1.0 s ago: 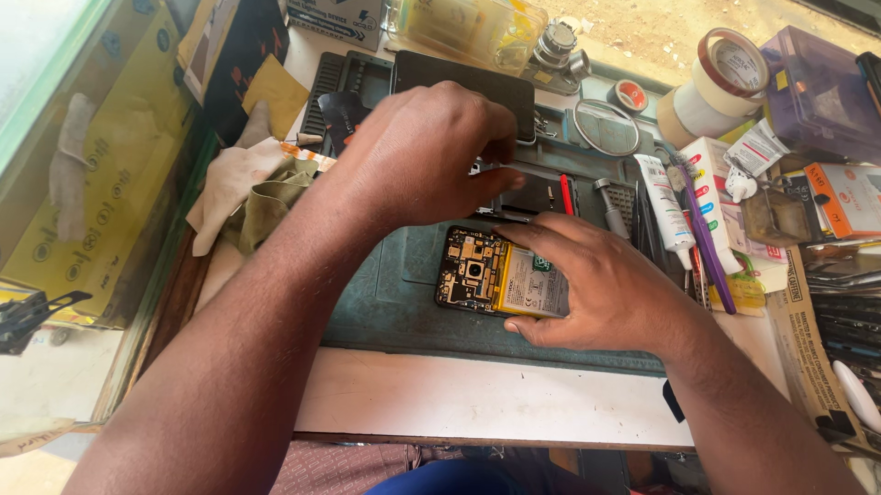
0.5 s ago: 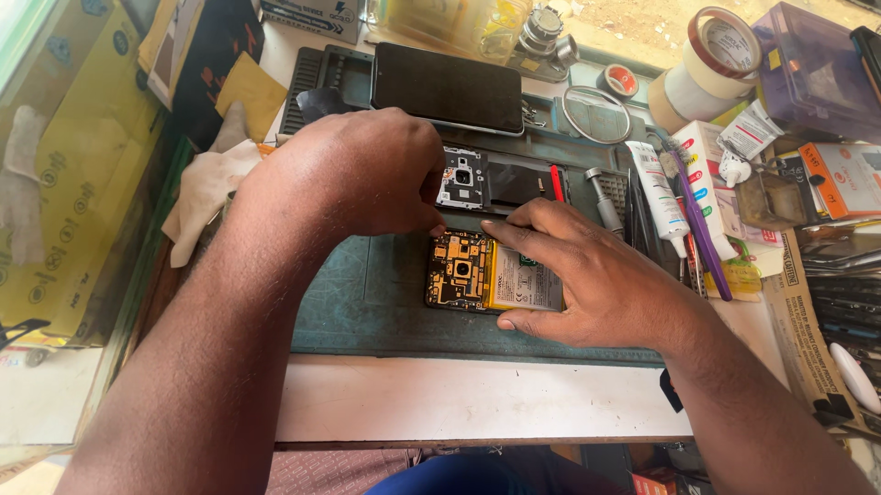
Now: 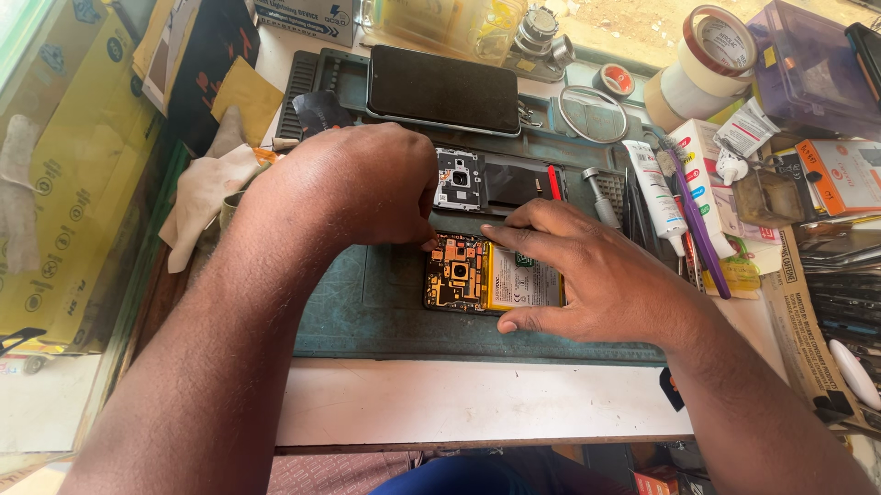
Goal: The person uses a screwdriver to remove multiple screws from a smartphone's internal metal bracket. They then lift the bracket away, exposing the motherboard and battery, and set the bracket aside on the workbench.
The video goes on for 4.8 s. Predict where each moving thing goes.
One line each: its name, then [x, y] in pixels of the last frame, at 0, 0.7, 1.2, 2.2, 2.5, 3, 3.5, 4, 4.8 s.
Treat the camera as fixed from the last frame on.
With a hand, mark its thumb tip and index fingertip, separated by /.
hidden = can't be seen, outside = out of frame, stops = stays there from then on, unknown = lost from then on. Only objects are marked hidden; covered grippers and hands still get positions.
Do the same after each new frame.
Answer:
thin black pry tool: hidden hidden hidden [655, 202] [664, 161] [561, 173] [529, 185] [513, 186] [512, 199]
left hand: [415, 236]/[409, 218] [428, 242]/[420, 196] [417, 226]/[408, 208] [413, 221]/[401, 222] [415, 221]/[405, 214] [423, 240]/[409, 202] stops
right hand: [506, 332]/[491, 229] [495, 229]/[498, 234] [502, 233]/[504, 232] [647, 215]/[651, 211] [664, 159]/[654, 161] [561, 175]/[557, 166] [525, 191]/[525, 183] [512, 186]/[506, 185] [511, 195]/[503, 195]

